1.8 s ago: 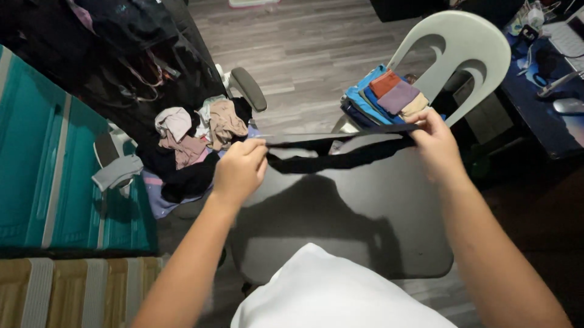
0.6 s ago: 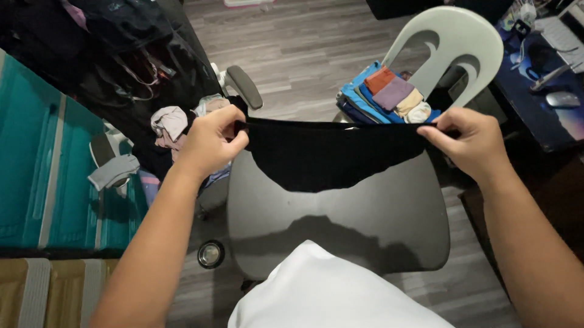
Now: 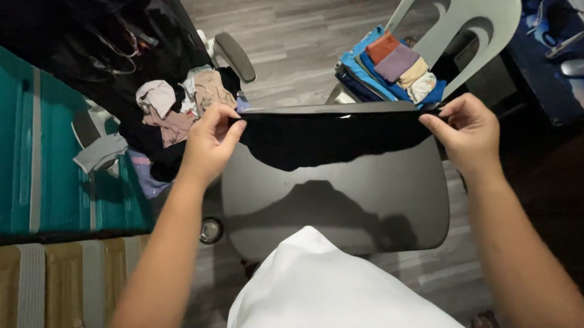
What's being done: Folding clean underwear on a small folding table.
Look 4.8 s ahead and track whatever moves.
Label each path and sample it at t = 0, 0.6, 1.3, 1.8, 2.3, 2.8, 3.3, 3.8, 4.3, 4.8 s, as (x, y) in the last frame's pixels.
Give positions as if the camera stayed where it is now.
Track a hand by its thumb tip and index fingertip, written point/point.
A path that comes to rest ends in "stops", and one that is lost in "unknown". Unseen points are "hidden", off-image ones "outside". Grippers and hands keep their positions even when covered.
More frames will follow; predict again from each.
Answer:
black underwear: (324, 138) (341, 208) (322, 171) (330, 173) (332, 175) (332, 174) (332, 173) (331, 173) (326, 174) (326, 177)
left hand: (244, 127)/(237, 124) (260, 183)/(269, 180) (277, 153)/(262, 146) (288, 170)/(273, 167) (286, 179)/(269, 176) (274, 167)/(271, 171) (263, 161)/(258, 159) (298, 169)/(290, 158) (354, 174)/(342, 145) (351, 172)/(342, 146)
right hand: (424, 119)/(445, 118) (431, 174)/(430, 173) (346, 146)/(349, 135) (307, 179)/(319, 152) (308, 181)/(320, 154) (309, 181)/(321, 154) (309, 183)/(321, 155) (312, 181)/(323, 154) (380, 141)/(389, 144) (387, 155)/(394, 163)

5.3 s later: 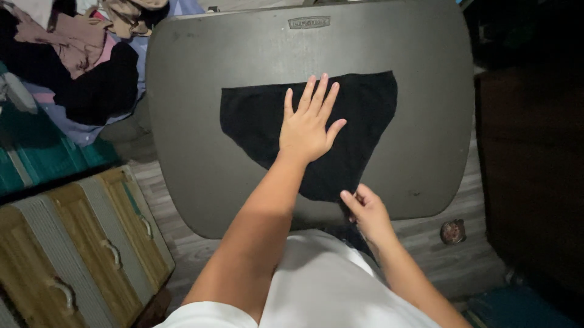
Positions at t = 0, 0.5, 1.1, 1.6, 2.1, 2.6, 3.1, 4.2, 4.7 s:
black underwear: (312, 126) (320, 121) (318, 121) (340, 129) (337, 130) (337, 133) (336, 134) (347, 124) (348, 123)
left hand: (343, 122)/(334, 84) (249, 92)/(222, 78) (224, 100)/(221, 101) (330, 122)/(323, 108) (305, 93)/(309, 70) (310, 96)/(309, 83) (326, 100)/(337, 80) (349, 136)/(355, 80) (349, 135)/(355, 78)
right hand: (343, 194)/(344, 198) (296, 123)/(310, 89) (280, 128)/(302, 87) (336, 95)/(324, 95) (341, 90)/(344, 85) (344, 91)/(352, 90) (345, 88)/(353, 89) (308, 216)/(318, 197) (320, 201)/(316, 191)

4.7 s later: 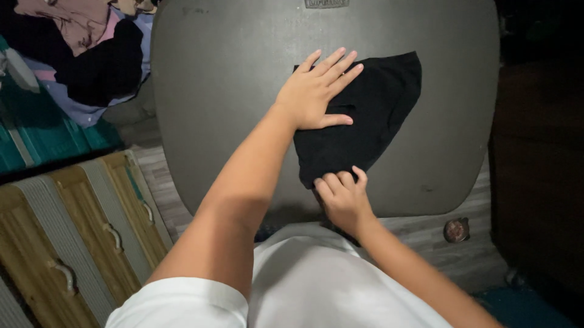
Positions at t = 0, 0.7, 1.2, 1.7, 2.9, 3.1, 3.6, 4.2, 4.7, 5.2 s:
black underwear: (352, 111) (353, 113) (353, 111) (335, 124) (329, 117) (324, 117) (326, 125) (330, 117) (330, 121) (334, 116)
left hand: (354, 123)/(359, 64) (352, 125)/(356, 63) (343, 112)/(345, 73) (314, 83)/(298, 66) (310, 92)/(294, 63) (298, 85)/(300, 70) (342, 121)/(358, 79) (340, 141)/(365, 86) (338, 147)/(362, 85) (338, 140)/(365, 80)
right hand: (323, 192)/(319, 182) (339, 175)/(340, 177) (410, 62)/(420, 70) (307, 114)/(313, 91) (314, 141)/(301, 117) (315, 145)/(311, 119) (344, 174)/(348, 164) (323, 188)/(318, 175) (320, 249)/(318, 241) (315, 172)/(314, 164)

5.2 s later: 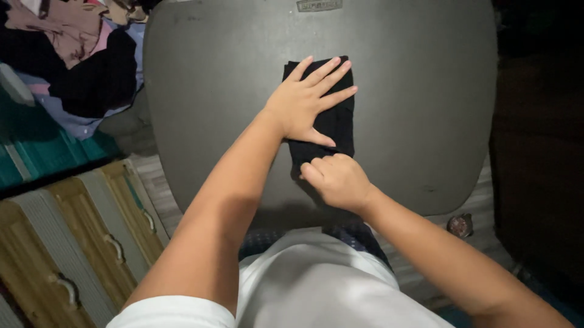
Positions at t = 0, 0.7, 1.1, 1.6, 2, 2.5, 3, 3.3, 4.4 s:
black underwear: (325, 124) (319, 125) (317, 134) (318, 135) (320, 137) (323, 152) (323, 148) (323, 149) (319, 153)
left hand: (330, 147)/(354, 87) (333, 137)/(343, 81) (291, 115)/(289, 106) (301, 116)/(279, 87) (298, 122)/(287, 94) (286, 130)/(298, 120) (307, 151)/(298, 127) (304, 142)/(305, 130) (310, 140)/(314, 126)
right hand: (309, 179)/(307, 172) (311, 183)/(322, 175) (333, 119)/(339, 106) (338, 109)/(358, 74) (342, 122)/(339, 108) (356, 125)/(343, 116) (339, 147)/(337, 117) (337, 148)/(334, 122) (337, 146)/(343, 131)

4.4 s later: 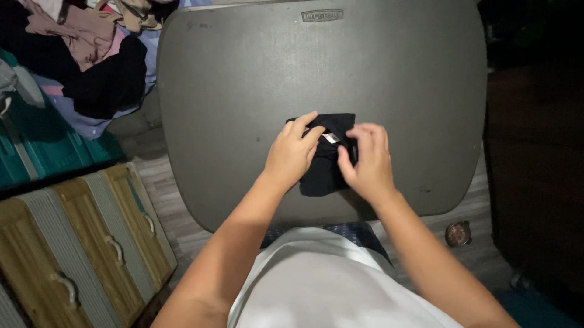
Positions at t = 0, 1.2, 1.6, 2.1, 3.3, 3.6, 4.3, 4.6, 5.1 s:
black underwear: (326, 155) (325, 139) (325, 138) (327, 127) (324, 129) (320, 126) (316, 122) (311, 116) (318, 113)
left hand: (317, 142)/(322, 128) (315, 139)/(331, 125) (318, 139)/(331, 126) (331, 146)/(329, 132) (300, 127)/(305, 121) (307, 126)/(309, 115) (331, 158)/(330, 137) (334, 156)/(331, 142) (331, 146)/(331, 134)
right hand: (344, 149)/(350, 134) (331, 145)/(329, 132) (330, 131)/(341, 127) (339, 131)/(346, 121) (337, 147)/(344, 136) (325, 133)/(333, 127) (338, 124)/(345, 110) (321, 123)/(323, 118) (303, 120)/(308, 116)

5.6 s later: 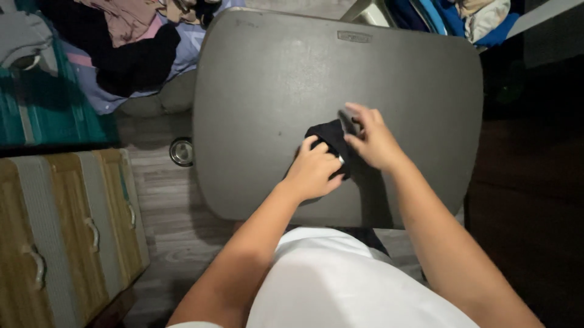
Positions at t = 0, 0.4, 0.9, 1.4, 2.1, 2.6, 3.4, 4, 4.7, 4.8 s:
black underwear: (332, 144) (319, 165) (319, 170) (331, 183) (357, 226) (350, 230) (351, 232) (351, 232) (350, 243) (351, 246)
left hand: (339, 178)/(333, 173) (300, 191)/(307, 188) (302, 193)/(305, 183) (316, 196)/(305, 176) (339, 241)/(329, 226) (334, 195)/(334, 202) (336, 234)/(325, 229) (332, 241)/(320, 241) (327, 287)/(318, 278) (326, 287)/(318, 281)
right hand: (347, 135)/(352, 106) (337, 171)/(321, 158) (332, 186)/(327, 173) (343, 212)/(341, 195) (370, 256)/(382, 249) (375, 207)/(360, 209) (367, 237)/(370, 221) (366, 244)/(343, 238) (365, 270)/(347, 253) (366, 276)/(348, 259)

